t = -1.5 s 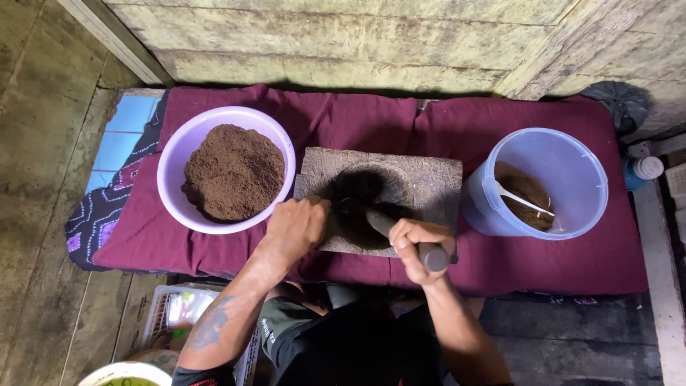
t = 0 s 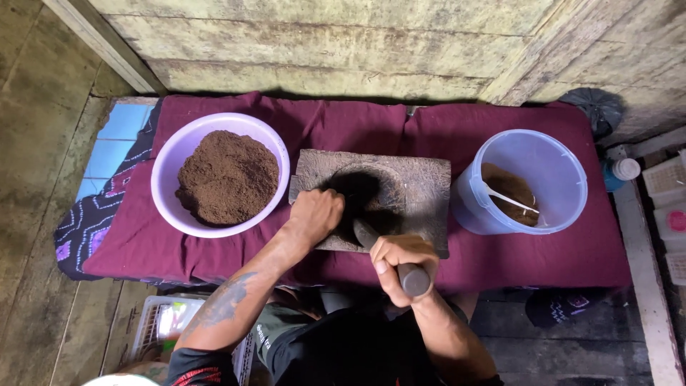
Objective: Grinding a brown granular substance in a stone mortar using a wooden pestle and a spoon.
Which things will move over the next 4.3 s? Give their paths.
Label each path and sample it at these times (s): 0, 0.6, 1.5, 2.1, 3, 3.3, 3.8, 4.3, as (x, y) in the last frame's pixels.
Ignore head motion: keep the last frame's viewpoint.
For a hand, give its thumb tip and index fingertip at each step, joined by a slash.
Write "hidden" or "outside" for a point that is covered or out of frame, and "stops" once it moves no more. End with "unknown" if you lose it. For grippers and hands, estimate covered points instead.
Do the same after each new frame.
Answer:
dark wooden pestle: (384, 252) (352, 240) (388, 234) (417, 248) (408, 251) (389, 238) (414, 251) (400, 242)
metal spoon: hidden (337, 191) (333, 207) (343, 201) (334, 190) (332, 187) (348, 198) (327, 205)
left hand: (334, 205)/(333, 211) (323, 202)/(320, 209) (313, 220)/(308, 230) (330, 211)/(330, 211) (320, 205)/(324, 199) (317, 203)/(321, 197) (333, 204)/(337, 207) (314, 216)/(316, 218)
right hand: (373, 259)/(388, 280) (325, 247)/(342, 265) (381, 235)/(391, 257) (425, 263)/(431, 281) (409, 266)/(419, 286) (385, 243)/(393, 262) (423, 275)/(427, 286) (395, 250)/(404, 265)

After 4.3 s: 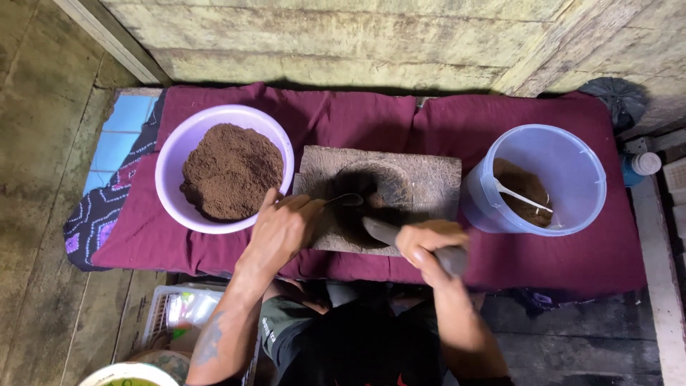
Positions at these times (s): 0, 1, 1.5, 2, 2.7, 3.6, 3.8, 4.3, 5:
dark wooden pestle: (407, 242) (406, 233) (447, 251) (443, 246) (407, 234) (407, 230) (417, 244) (432, 249) (445, 244)
metal spoon: (332, 200) (329, 194) (346, 204) (348, 220) (328, 187) (330, 189) (339, 197) (350, 208) (356, 205)
left hand: (318, 213)/(321, 214) (315, 211)/(317, 207) (334, 206)/(333, 213) (334, 223)/(335, 227) (312, 203)/(316, 197) (315, 205)/(318, 200) (325, 208)/(328, 203) (338, 209)/(334, 218) (342, 215)/(336, 217)
right hand: (402, 251)/(411, 266) (408, 243)/(411, 263) (464, 271)/(463, 287) (468, 267)/(466, 281) (402, 242)/(409, 261) (412, 233)/(415, 254) (423, 256)/(429, 276) (453, 266)/(453, 280) (465, 266)/(467, 280)

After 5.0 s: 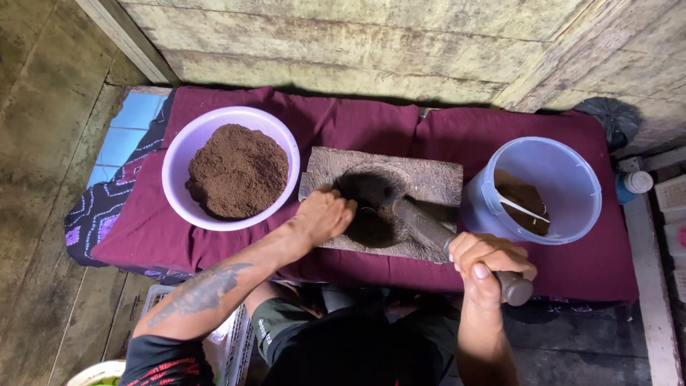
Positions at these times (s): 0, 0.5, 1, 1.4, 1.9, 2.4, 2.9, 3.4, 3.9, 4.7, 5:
dark wooden pestle: (452, 244) (416, 231) (445, 195) (407, 178) (432, 168) (429, 215) (408, 235) (438, 254) (426, 247) (449, 251) (455, 249)
metal spoon: (361, 208) (338, 199) (339, 193) (338, 190) (334, 191) (332, 198) (334, 199) (335, 202) (352, 206) (351, 219) (360, 210)
left hand: (348, 217)/(341, 219) (320, 216)/(319, 207) (318, 216)/(317, 212) (321, 213)/(321, 208) (320, 213)/(320, 207) (322, 213)/(320, 212) (322, 212)/(320, 211) (326, 215)/(322, 212) (337, 215)/(337, 206) (343, 224)/(337, 226) (343, 217)/(341, 219)
right hand: (471, 265)/(472, 279) (428, 242)/(434, 262) (462, 167)/(462, 191) (414, 145)/(418, 165) (461, 132)/(461, 152) (451, 200)/(451, 220) (413, 233)/(417, 254) (463, 269)/(464, 286) (447, 261)/(445, 271) (490, 277)/(484, 284) (493, 278)/(487, 286)

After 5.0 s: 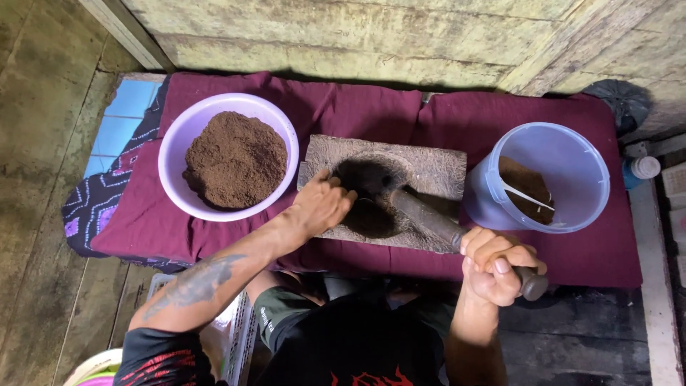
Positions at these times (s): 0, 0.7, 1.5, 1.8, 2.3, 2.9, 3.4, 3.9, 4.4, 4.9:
dark wooden pestle: (459, 237) (447, 238) (417, 233) (407, 234) (394, 240) (386, 247) (407, 257) (383, 238) (423, 260) (388, 236)
metal spoon: (361, 197) (360, 196) (341, 185) (340, 177) (339, 182) (356, 172) (357, 199) (341, 167) (358, 192) (347, 177)
left hand: (344, 204)/(342, 206) (343, 192)/(340, 201) (324, 199)/(323, 198) (325, 194)/(326, 189) (324, 195)/(325, 189) (342, 185)/(347, 175) (330, 202)/(344, 198) (318, 189)/(327, 176) (342, 194)/(344, 197) (326, 195)/(334, 183)
right hand: (497, 267)/(491, 274) (475, 262)/(474, 273) (416, 238)/(424, 258) (403, 241)/(409, 260) (386, 243)/(397, 267) (379, 266)/(392, 276) (408, 289)/(418, 297) (370, 253)/(382, 266) (426, 289)/(436, 302) (369, 260)/(384, 270)

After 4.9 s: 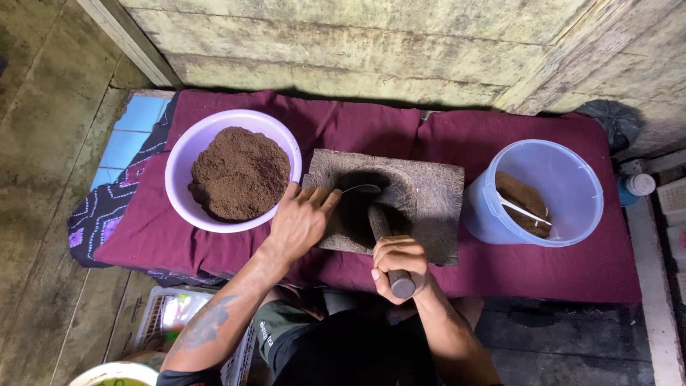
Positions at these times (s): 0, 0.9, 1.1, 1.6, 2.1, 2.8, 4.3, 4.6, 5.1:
dark wooden pestle: (388, 246) (416, 263) (396, 245) (460, 252) (425, 248) (428, 252) (445, 254) (410, 238) (423, 251)
metal spoon: (348, 190) (352, 211) (338, 201) (350, 201) (340, 203) (363, 200) (369, 207) (346, 196) (358, 190)
left hand: (328, 207)/(336, 196) (326, 220)/(337, 214) (320, 214)/(326, 200) (333, 210)/(334, 209) (314, 217)/(325, 198) (344, 208)/(343, 205) (348, 211)/(351, 211) (325, 210)/(334, 202) (337, 200)/(344, 190)
right hand: (370, 269)/(384, 279) (427, 295)/(434, 301) (392, 261)/(398, 272) (501, 270)/(492, 281) (461, 274)/(476, 262) (433, 269)/(437, 284) (452, 279)/(457, 295) (410, 243)/(412, 262) (431, 265)/(434, 282)

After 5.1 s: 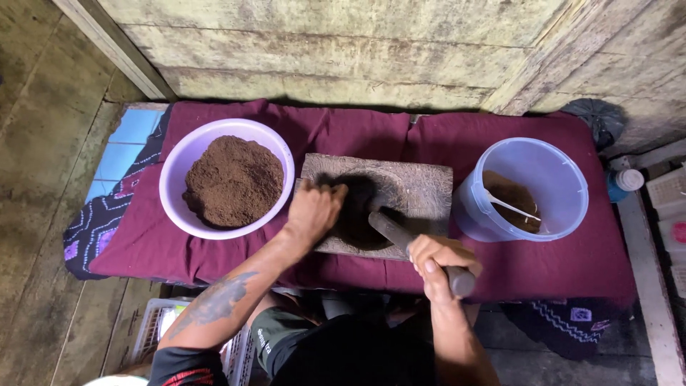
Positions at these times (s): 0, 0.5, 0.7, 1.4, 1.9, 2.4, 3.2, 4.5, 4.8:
dark wooden pestle: (414, 247) (425, 250) (394, 241) (417, 248) (392, 244) (406, 248) (401, 234) (398, 236) (415, 247)
metal spoon: (352, 193) (353, 212) (340, 199) (363, 210) (335, 204) (349, 197) (338, 195) (333, 193) (349, 206)
left hand: (332, 203)/(339, 194) (335, 212)/(341, 209) (322, 216)/(326, 203) (352, 213)/(341, 221) (317, 220)/(316, 222) (335, 206)/(334, 198) (317, 215)/(316, 219) (315, 213)/(315, 209) (333, 215)/(330, 214)
right hand: (422, 259)/(426, 277) (431, 264)/(432, 275) (386, 246)/(394, 263) (420, 265)/(426, 279) (385, 246)/(392, 264) (413, 255)/(420, 272) (396, 239)/(401, 257) (395, 242)/(401, 260) (415, 257)/(421, 274)

